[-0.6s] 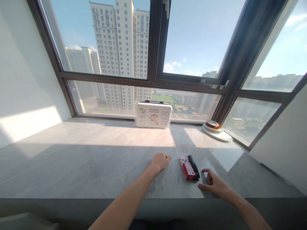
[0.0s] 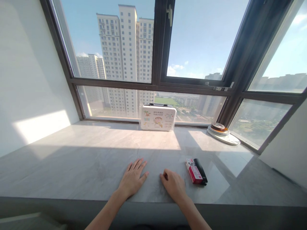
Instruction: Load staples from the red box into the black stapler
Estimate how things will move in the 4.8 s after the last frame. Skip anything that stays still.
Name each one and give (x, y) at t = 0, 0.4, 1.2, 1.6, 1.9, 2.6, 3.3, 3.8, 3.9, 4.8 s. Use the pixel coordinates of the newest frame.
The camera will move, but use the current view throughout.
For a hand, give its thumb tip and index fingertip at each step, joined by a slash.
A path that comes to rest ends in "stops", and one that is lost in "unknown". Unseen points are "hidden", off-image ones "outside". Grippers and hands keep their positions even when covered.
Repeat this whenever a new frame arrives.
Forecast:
black stapler: (201, 171) (201, 171) (201, 171) (201, 171) (201, 171) (201, 171) (201, 171) (201, 171) (201, 171) (174, 168)
red staple box: (195, 180) (195, 180) (195, 180) (195, 180) (195, 180) (195, 180) (195, 180) (195, 180) (195, 180) (168, 178)
red staple box: (196, 172) (196, 172) (196, 172) (196, 172) (196, 172) (196, 172) (196, 172) (196, 172) (196, 172) (168, 170)
red staple box: (196, 178) (196, 178) (196, 178) (196, 178) (196, 178) (196, 178) (196, 178) (196, 178) (196, 178) (168, 175)
small white box: (190, 163) (190, 163) (190, 163) (190, 163) (190, 163) (190, 163) (190, 163) (190, 163) (190, 163) (166, 160)
right hand: (162, 174)/(165, 180) (161, 171)/(160, 168) (157, 171)/(159, 160) (156, 169)/(159, 159) unknown

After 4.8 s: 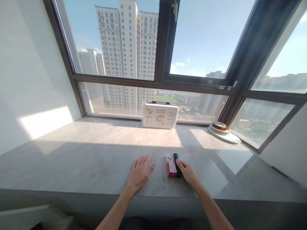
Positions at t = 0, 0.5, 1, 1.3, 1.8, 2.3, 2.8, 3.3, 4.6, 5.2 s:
black stapler: (177, 165) (158, 163) (162, 166) (162, 166) (161, 166) (162, 166) (162, 167) (167, 168) (164, 166) (164, 166)
red staple box: (171, 174) (145, 168) (144, 172) (141, 167) (142, 168) (140, 168) (140, 168) (147, 171) (157, 176) (156, 178)
red staple box: (172, 167) (145, 162) (144, 166) (140, 162) (140, 164) (132, 154) (127, 161) (121, 170) stops
red staple box: (171, 171) (145, 166) (144, 170) (140, 165) (141, 166) (133, 157) stops
small white box: (170, 157) (147, 155) stops
left hand: (152, 166)/(151, 157) (148, 165)/(144, 156) (148, 170)/(145, 158) (143, 164)/(140, 156) (145, 167)/(142, 157) (136, 155)/(133, 149) (135, 168)/(136, 160) (151, 172)/(149, 168) (150, 183)/(150, 174) (152, 185)/(151, 175)
right hand: (176, 160)/(174, 165) (161, 159)/(160, 159) (164, 161)/(161, 164) (164, 162)/(161, 164) (164, 162)/(162, 163) (164, 162)/(163, 162) (161, 164)/(163, 162) (168, 168)/(168, 166) (162, 172)/(163, 178) (160, 174)/(161, 180)

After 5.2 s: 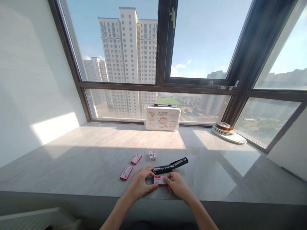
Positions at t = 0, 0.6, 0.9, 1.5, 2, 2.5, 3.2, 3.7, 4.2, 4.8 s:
black stapler: (169, 168) (169, 168) (169, 168) (169, 168) (169, 168) (163, 166) (161, 167) (161, 168) (167, 172) (157, 170)
red staple box: (161, 180) (158, 179) (158, 179) (161, 179) (161, 178) (163, 177) (153, 180) (133, 171) hidden hidden
small white box: (153, 155) (153, 155) (153, 155) (153, 155) (153, 155) (153, 155) (153, 155) (153, 155) (153, 155) (148, 161)
left hand: (157, 186)/(156, 177) (156, 186)/(156, 176) (156, 186)/(157, 175) (154, 180)/(150, 176) (156, 173)/(159, 176) (159, 173)/(160, 176) (155, 183)/(152, 183) (135, 173)/(134, 164) (145, 167)/(144, 153) (146, 170)/(148, 162)
right hand: (164, 176)/(166, 182) (160, 169)/(160, 170) (155, 167)/(156, 168) (167, 175)/(169, 178) (174, 174)/(181, 183) (164, 159)/(166, 159) (159, 169)/(160, 165) (159, 168)/(161, 164) (163, 168)/(168, 171) (157, 167)/(154, 166)

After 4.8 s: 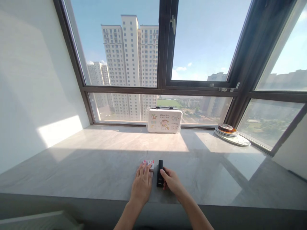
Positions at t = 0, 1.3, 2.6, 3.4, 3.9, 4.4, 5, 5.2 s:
black stapler: (160, 174) (141, 170) (142, 170) (141, 170) (141, 170) (141, 170) (166, 170) (165, 169)
red staple box: (145, 163) (132, 161) stops
small white box: (151, 164) (137, 162) stops
left hand: (150, 174)/(151, 165) (135, 168)/(138, 160) (139, 172)/(143, 165) (172, 177)/(170, 166) (172, 177)/(170, 166) (171, 207)/(174, 189) (163, 190)/(165, 176) (164, 187)/(166, 174)
right hand: (160, 170)/(157, 170) (141, 167)/(139, 170) (164, 170)/(162, 167) (175, 178)/(174, 167) (175, 179)/(174, 167) (148, 168)/(153, 158) (165, 173)/(162, 167) (163, 167)/(164, 166)

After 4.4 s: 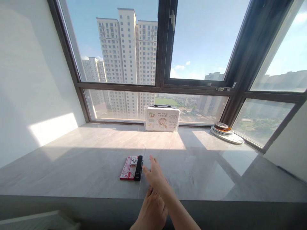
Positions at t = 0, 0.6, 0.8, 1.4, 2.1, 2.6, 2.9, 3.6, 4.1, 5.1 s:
black stapler: (139, 167) (163, 168) (162, 166) (170, 164) (170, 164) (170, 164) (170, 164) (170, 164) (165, 167) (169, 166)
red staple box: (131, 172) (131, 172) (131, 172) (134, 171) (170, 178) (163, 177) (169, 178) (173, 179) (183, 171) (183, 171)
left hand: (168, 203)/(172, 186) (161, 187)/(163, 174) (162, 184)/(164, 171) (141, 176)/(140, 166) (161, 183)/(161, 170) (162, 183)/(161, 171) (162, 183)/(161, 170) (158, 171)/(155, 164) (159, 173)/(157, 169) (159, 173)/(158, 168)
right hand: (145, 166)/(150, 156) (162, 171)/(160, 164) (160, 165)/(161, 163) (189, 171)/(188, 169) (178, 173)/(179, 177) (168, 178)/(167, 177) (176, 175)/(175, 174) (173, 180)/(171, 176) (162, 167)/(160, 167) (177, 158)/(177, 160)

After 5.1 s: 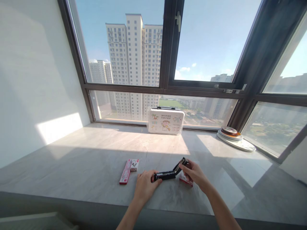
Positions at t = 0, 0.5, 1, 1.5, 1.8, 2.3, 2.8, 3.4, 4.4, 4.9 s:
black stapler: (171, 173) (163, 173) (174, 164) (195, 170) (196, 178) (192, 183) (183, 183) (179, 182) (173, 182) (172, 182)
red staple box: (186, 180) (186, 180) (186, 180) (201, 192) (167, 174) (162, 178) (163, 180) (171, 184) (166, 192) (166, 192)
red staple box: (125, 177) (125, 177) (125, 177) (125, 177) (125, 177) (125, 177) (125, 177) (125, 177) (127, 183) (163, 184)
left hand: (160, 180)/(159, 175) (160, 180)/(159, 176) (169, 185)/(172, 177) (205, 204)/(199, 189) (166, 173)/(166, 178) (159, 169)/(157, 176) (160, 177)/(158, 185) (169, 193)/(166, 186) (126, 189)/(128, 181) (166, 196)/(164, 177)
right hand: (180, 164)/(180, 166) (163, 175)/(166, 170) (171, 165)/(174, 161) (192, 165)/(195, 167) (193, 171)/(196, 172) (190, 176)/(190, 177) (182, 175)/(180, 175) (178, 174)/(175, 176) (174, 176)/(173, 172) (173, 176)/(171, 177)

